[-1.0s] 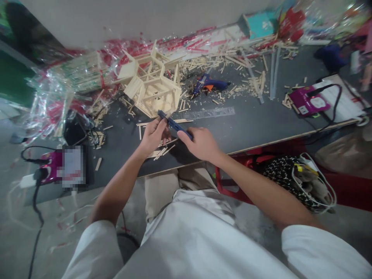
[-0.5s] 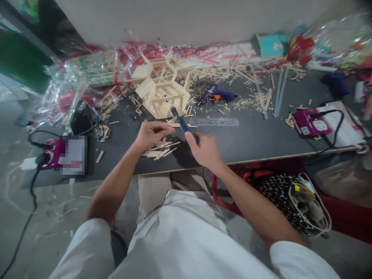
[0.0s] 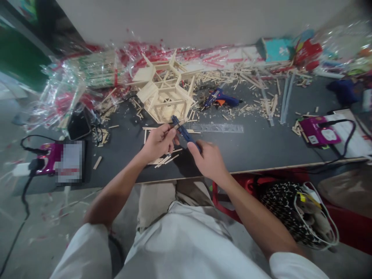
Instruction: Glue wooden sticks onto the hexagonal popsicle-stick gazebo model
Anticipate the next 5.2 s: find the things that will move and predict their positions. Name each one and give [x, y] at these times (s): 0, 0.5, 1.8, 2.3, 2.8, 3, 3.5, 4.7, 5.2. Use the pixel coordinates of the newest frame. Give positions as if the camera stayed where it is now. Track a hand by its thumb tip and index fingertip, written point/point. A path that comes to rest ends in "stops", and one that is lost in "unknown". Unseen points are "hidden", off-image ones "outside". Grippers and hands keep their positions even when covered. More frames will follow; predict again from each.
blue-handled cutter: [184, 133] [184, 134] [182, 133] [184, 134] [186, 133] [184, 132] [185, 135] [212, 130] [248, 132]
left hand: [182, 128]/[175, 136] [176, 127]/[175, 134] [181, 129]/[178, 139] [179, 131]/[179, 140] [180, 131]/[179, 140] [177, 130]/[177, 139] [179, 130]/[177, 140] [175, 127]/[179, 129] [176, 132]/[183, 133]
right hand: [188, 141]/[194, 154] [186, 144]/[194, 148] [189, 135]/[196, 153] [187, 138]/[197, 154] [186, 138]/[197, 154] [185, 138]/[195, 150] [186, 139]/[194, 150] [215, 136]/[216, 151] [243, 138]/[255, 135]

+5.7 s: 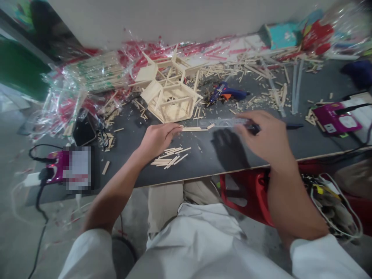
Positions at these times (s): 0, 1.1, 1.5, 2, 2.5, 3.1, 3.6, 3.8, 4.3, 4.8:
short wooden stick: [173, 130] [181, 134] [179, 131] [179, 131] hidden hidden hidden hidden hidden hidden
left hand: [179, 128]/[182, 130] [177, 136]/[181, 140] [181, 133]/[181, 144] [181, 131]/[175, 143] [131, 107]/[134, 109] [147, 120]/[141, 118] [146, 119]/[145, 115] [147, 119]/[145, 116] [148, 124]/[146, 115] [147, 120]/[146, 115]
right hand: [235, 125]/[235, 117] [181, 136]/[188, 137] [185, 135]/[189, 136] [178, 135]/[182, 133] [178, 137]/[182, 138] [179, 138]/[181, 139] stops

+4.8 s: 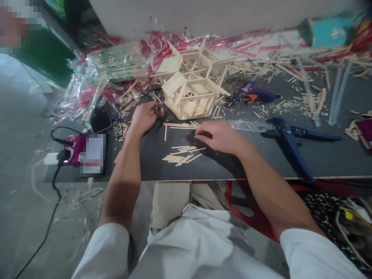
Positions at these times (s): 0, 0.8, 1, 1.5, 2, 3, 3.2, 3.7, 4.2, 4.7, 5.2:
thin wooden stick: [182, 128] hidden hidden hidden [191, 129] [184, 132] [184, 132] [184, 132] [184, 132] [184, 133] [188, 132]
tiny wooden stick piece: [159, 109] [177, 132] [186, 137] [190, 136] [191, 137] [191, 137] [191, 137] [191, 137] [191, 137] hidden hidden
left hand: [161, 114]/[160, 108] [177, 135]/[175, 131] [185, 141]/[185, 136] [192, 141]/[190, 131] [183, 132]/[184, 125] [150, 117]/[149, 118] [134, 121]/[132, 119] [150, 101]/[150, 98] [151, 99]/[154, 99] [164, 130]/[161, 131] [194, 135]/[190, 134]
right hand: [196, 136]/[197, 139] [191, 145]/[188, 144] [190, 149]/[189, 150] [200, 130]/[200, 133] [203, 125]/[203, 129] [198, 131]/[200, 131] [198, 130]/[199, 130] [199, 130]/[199, 131] [198, 130]/[197, 132] [190, 135]/[190, 130] [190, 133]/[194, 133]

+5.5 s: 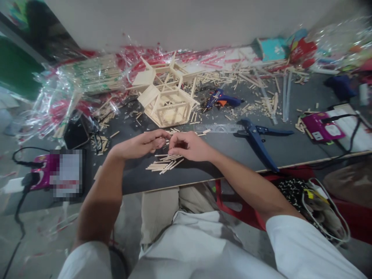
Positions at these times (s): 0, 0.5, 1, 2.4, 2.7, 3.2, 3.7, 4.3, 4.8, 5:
blue-handled cutter: [255, 136] [255, 136] [255, 136] [255, 136] [255, 136] [255, 136] [255, 136] [260, 137] [256, 136] [215, 146]
thin wooden stick: [170, 140] [177, 136] [176, 139] [175, 139] [176, 137] [175, 135] [175, 135] [178, 134] stops
left hand: [168, 142]/[171, 142] [178, 135]/[176, 141] [182, 135]/[182, 143] [180, 138]/[181, 145] [179, 138]/[180, 145] [182, 133]/[181, 144] [180, 139]/[180, 146] [182, 140]/[179, 148] stops
right hand: [165, 155]/[172, 151] [177, 129]/[183, 127] [173, 129]/[179, 127] [171, 135]/[180, 136] [173, 133]/[179, 137] [171, 134]/[178, 135] [172, 131]/[180, 134] [259, 150]/[271, 127] [253, 148]/[257, 150] [214, 156]/[220, 161]

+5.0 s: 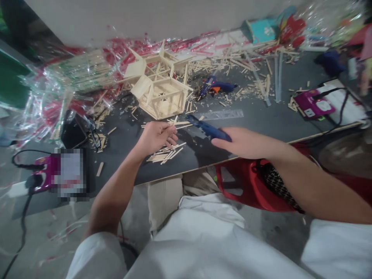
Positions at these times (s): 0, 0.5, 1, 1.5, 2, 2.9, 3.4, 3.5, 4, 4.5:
blue-handled cutter: [212, 131] [185, 133] [181, 133] [182, 131] [191, 132] [261, 121] stops
thin wooden stick: [174, 122] [172, 128] [171, 129] [171, 128] [153, 129] [141, 130] [132, 133] [132, 135] [131, 138] [129, 133]
left hand: [182, 128]/[176, 138] [174, 130]/[173, 140] [172, 132]/[170, 142] [171, 132]/[170, 143] [158, 131]/[158, 142] [141, 131]/[144, 134] [131, 134]/[132, 137] [131, 136]/[133, 138] [131, 139]/[133, 139] [128, 136]/[134, 133]
right hand: [212, 141]/[219, 145] [187, 143]/[197, 148] [181, 141]/[198, 149] [186, 137]/[198, 147] [196, 139]/[206, 144] [256, 129]/[272, 122] [201, 110]/[193, 111] [198, 108]/[190, 112] [192, 109]/[189, 114] [194, 116]/[188, 118]

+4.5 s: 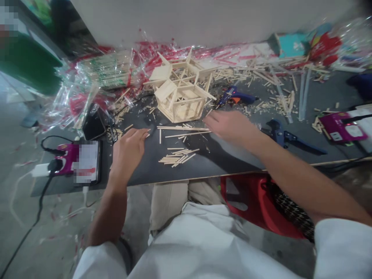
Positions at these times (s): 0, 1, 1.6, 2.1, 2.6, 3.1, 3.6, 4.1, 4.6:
tiny wooden stick piece: hidden [190, 121] [187, 129] [187, 129] [186, 129] [186, 129] [186, 128] stops
left hand: [144, 134]/[149, 132] [189, 127]/[187, 129] [195, 131]/[185, 130] [195, 133]/[185, 131] [194, 133]/[184, 131] [194, 135]/[185, 129] [196, 133]/[183, 131] [189, 126]/[183, 126] [189, 126]/[181, 125]
right hand: [212, 123]/[204, 124] [193, 121]/[192, 111] [186, 126]/[189, 128] [189, 129]/[187, 130] [188, 130]/[186, 131] [187, 128]/[187, 130] [188, 129]/[186, 131] [190, 128]/[188, 127] [190, 127]/[190, 128]

